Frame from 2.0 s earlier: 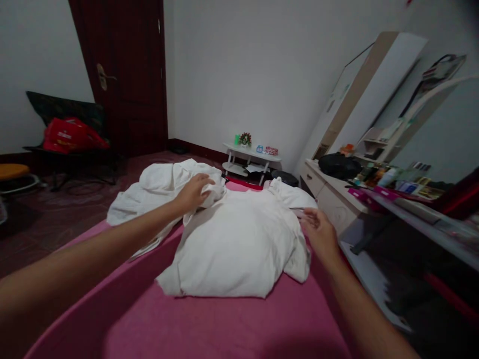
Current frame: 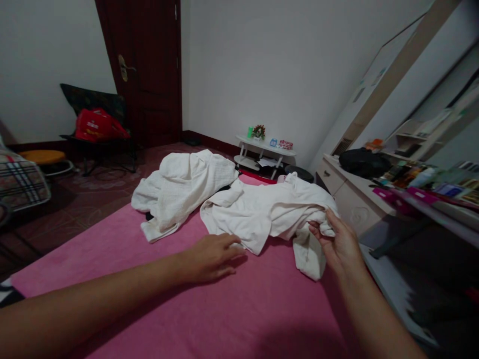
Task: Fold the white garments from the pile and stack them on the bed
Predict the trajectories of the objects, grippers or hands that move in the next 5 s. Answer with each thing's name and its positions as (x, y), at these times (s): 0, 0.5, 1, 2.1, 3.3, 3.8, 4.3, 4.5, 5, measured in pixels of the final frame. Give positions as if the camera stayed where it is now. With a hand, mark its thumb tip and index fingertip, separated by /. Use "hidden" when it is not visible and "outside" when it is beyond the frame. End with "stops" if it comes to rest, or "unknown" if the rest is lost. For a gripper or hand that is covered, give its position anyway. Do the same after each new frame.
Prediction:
white long-sleeved top with buttons: (266, 212) (265, 215) (268, 216) (254, 240) (253, 276) (256, 271) (258, 271) (256, 269) (248, 265)
left hand: (234, 267)/(243, 255) (181, 156)/(182, 150) (252, 274)/(249, 245) (175, 243)/(183, 240) (253, 243)/(259, 229) (256, 236)/(258, 223) (256, 235)/(258, 223) (256, 236)/(258, 222) (236, 199)/(235, 191)
right hand: (324, 209)/(322, 210) (320, 221)/(320, 223) (317, 225)/(314, 229) (314, 287)/(309, 283) (314, 244)/(318, 234) (342, 226)/(342, 225) (301, 220)/(296, 216) (285, 226)/(281, 222) (292, 223)/(300, 213)

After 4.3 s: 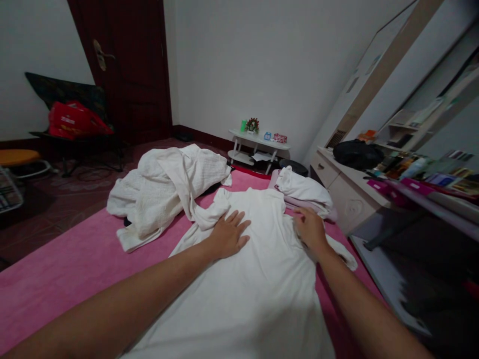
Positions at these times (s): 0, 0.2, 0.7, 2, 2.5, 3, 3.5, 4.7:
white long-sleeved top with buttons: (251, 274) (248, 272) (241, 267) (239, 289) (240, 289) (240, 291) (233, 279) (233, 288)
left hand: (248, 237)/(251, 222) (248, 237)/(250, 221) (227, 197)/(226, 189) (215, 253)/(225, 238) (207, 260)/(215, 238) (160, 319)/(192, 260) (171, 258)/(181, 249) (265, 291)/(287, 277)
right hand: (296, 217)/(290, 213) (279, 224)/(275, 220) (287, 220)/(295, 209) outside unknown

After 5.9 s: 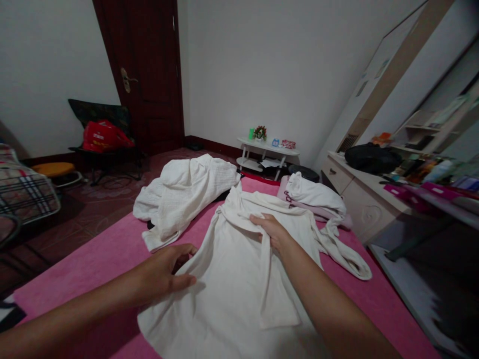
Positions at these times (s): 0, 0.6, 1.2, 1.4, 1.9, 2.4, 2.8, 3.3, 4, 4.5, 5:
white long-sleeved top with buttons: (243, 274) (277, 275) (269, 265) (266, 262) (267, 262) (267, 257) (268, 260) (264, 263) (268, 285) (270, 281) (271, 277)
left hand: (197, 280)/(202, 265) (243, 352)/(250, 337) (255, 239)/(258, 231) (255, 240)/(259, 231) (254, 241)/(261, 227) (255, 243)/(260, 229) (255, 244)/(263, 230) (256, 244)/(262, 228) (246, 223)/(254, 218) (253, 221)/(255, 214) (255, 223)/(255, 212)

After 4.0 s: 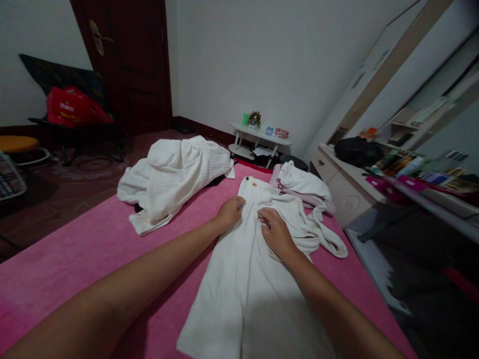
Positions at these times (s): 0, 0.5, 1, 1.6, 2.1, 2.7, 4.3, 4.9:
white long-sleeved top with buttons: (258, 264) (260, 261) (261, 257) (263, 253) (263, 258) (269, 257) (264, 260) (253, 250)
left hand: (239, 208)/(247, 204) (246, 206)/(248, 200) (248, 208)/(248, 198) (247, 209)/(247, 198) (247, 237)/(246, 218) (252, 294)/(255, 254) (265, 233)/(268, 216) (226, 191)/(223, 180)
right hand: (266, 227)/(256, 213) (279, 220)/(274, 218) (285, 207)/(283, 202) (252, 302)/(230, 279) (245, 322)/(238, 319) (255, 304)/(255, 308) (372, 211)/(362, 205) (248, 145)/(246, 138)

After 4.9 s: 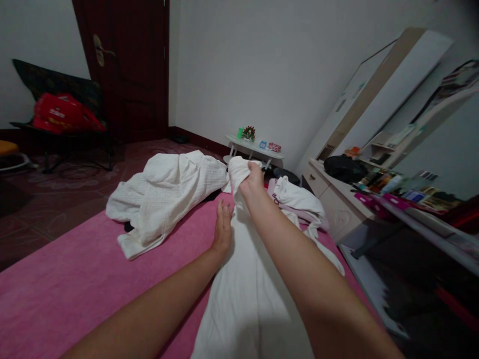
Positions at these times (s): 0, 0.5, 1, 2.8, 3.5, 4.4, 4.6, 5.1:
white long-sleeved top with buttons: (253, 274) (253, 272) (262, 276) (264, 279) (261, 283) (264, 279) (265, 279) (260, 266)
left hand: (225, 210)/(222, 197) (226, 207)/(226, 196) (240, 224)/(243, 215) (241, 238)/(256, 231) (243, 236)/(247, 236) (243, 319)/(250, 296) (244, 278)/(246, 274) (229, 206)/(236, 199)
right hand: (247, 163)/(245, 157) (259, 194)/(261, 196) (293, 227)/(296, 221) outside (271, 308)/(273, 285) (268, 328)/(271, 329) (272, 288)/(275, 298) (260, 285)/(242, 266)

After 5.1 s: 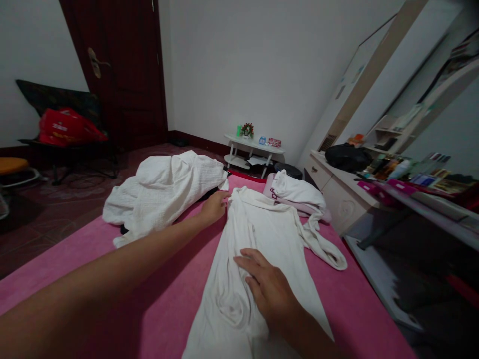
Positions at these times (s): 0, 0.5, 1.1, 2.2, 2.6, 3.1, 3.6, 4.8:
white long-sleeved top with buttons: (254, 261) (259, 262) (257, 266) (253, 269) (253, 268) (252, 274) (257, 273) (259, 281)
left hand: (223, 203)/(230, 196) (233, 209)/(237, 209) (244, 208)/(250, 204) (241, 204)/(245, 203) (251, 211)/(250, 202) (240, 227)/(246, 214) (244, 226)/(248, 222) (249, 241)/(258, 236)
right hand: (252, 280)/(234, 262) (246, 281)/(236, 280) (260, 270)/(248, 269) (268, 237)/(268, 239) (268, 238)/(267, 239) (270, 238)/(269, 240) (321, 232)/(327, 228) (322, 195)/(325, 186)

